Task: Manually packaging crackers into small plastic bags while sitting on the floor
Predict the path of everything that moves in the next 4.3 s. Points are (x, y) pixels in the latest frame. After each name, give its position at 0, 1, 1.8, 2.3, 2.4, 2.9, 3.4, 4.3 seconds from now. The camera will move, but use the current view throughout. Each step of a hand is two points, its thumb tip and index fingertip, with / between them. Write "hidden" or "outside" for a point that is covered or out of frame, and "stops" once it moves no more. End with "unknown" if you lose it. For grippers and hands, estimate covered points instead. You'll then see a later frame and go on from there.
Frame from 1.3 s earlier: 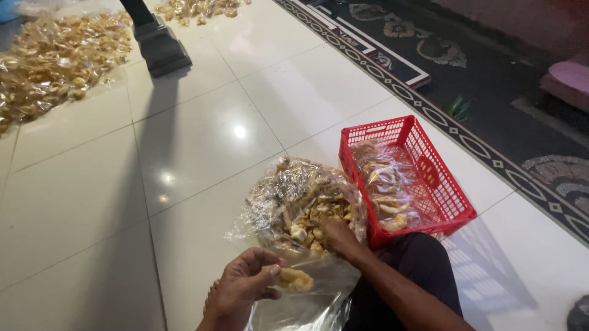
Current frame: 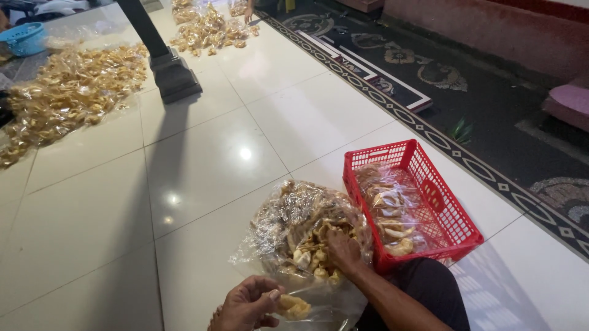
small clear plastic bag with a cracker: (294, 306) (291, 305) (288, 305) (288, 306) (288, 307) (279, 292) (283, 293) (289, 300)
golden puffed cracker: hidden hidden hidden hidden hidden (333, 237) (336, 277) (327, 288)
left hand: (278, 291)/(278, 287) (274, 290)/(275, 287) (271, 292)/(270, 290) (271, 293)/(272, 289) (271, 292)/(273, 289) (259, 287)/(258, 282) (259, 289)/(259, 283) (266, 294)/(265, 286)
right hand: (325, 248)/(329, 241) (332, 248)/(320, 233) (321, 255)/(321, 254) (326, 248)/(332, 243) (325, 251)/(326, 245) (336, 240)/(333, 233) (343, 277)/(333, 268) (333, 295)/(327, 282)

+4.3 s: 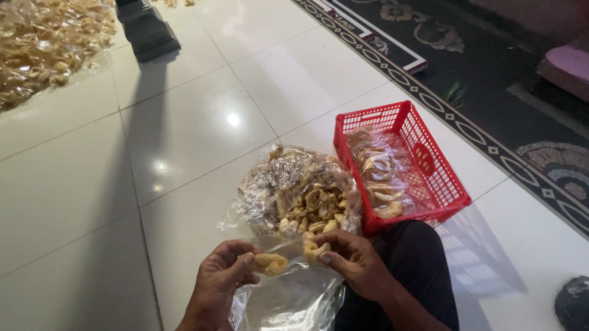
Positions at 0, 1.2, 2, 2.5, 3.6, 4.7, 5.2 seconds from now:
small clear plastic bag with a cracker: (276, 261) (280, 270) (286, 277) (288, 282) (290, 290) (290, 286) (293, 287)
golden puffed cracker: (315, 249) (324, 265) (312, 271) (309, 270) (306, 283) (302, 282) hidden
left hand: (253, 256)/(252, 249) (258, 265)/(256, 257) (269, 274)/(266, 262) (276, 283)/(272, 270) (284, 291)/(281, 275) (290, 298)/(286, 255) (300, 305)/(295, 259)
right hand: (321, 255)/(315, 243) (332, 258)/(327, 255) (322, 276)/(321, 260) (318, 274)/(316, 258) (313, 296)/(310, 273) (310, 288)/(322, 281) (308, 291)/(312, 301)

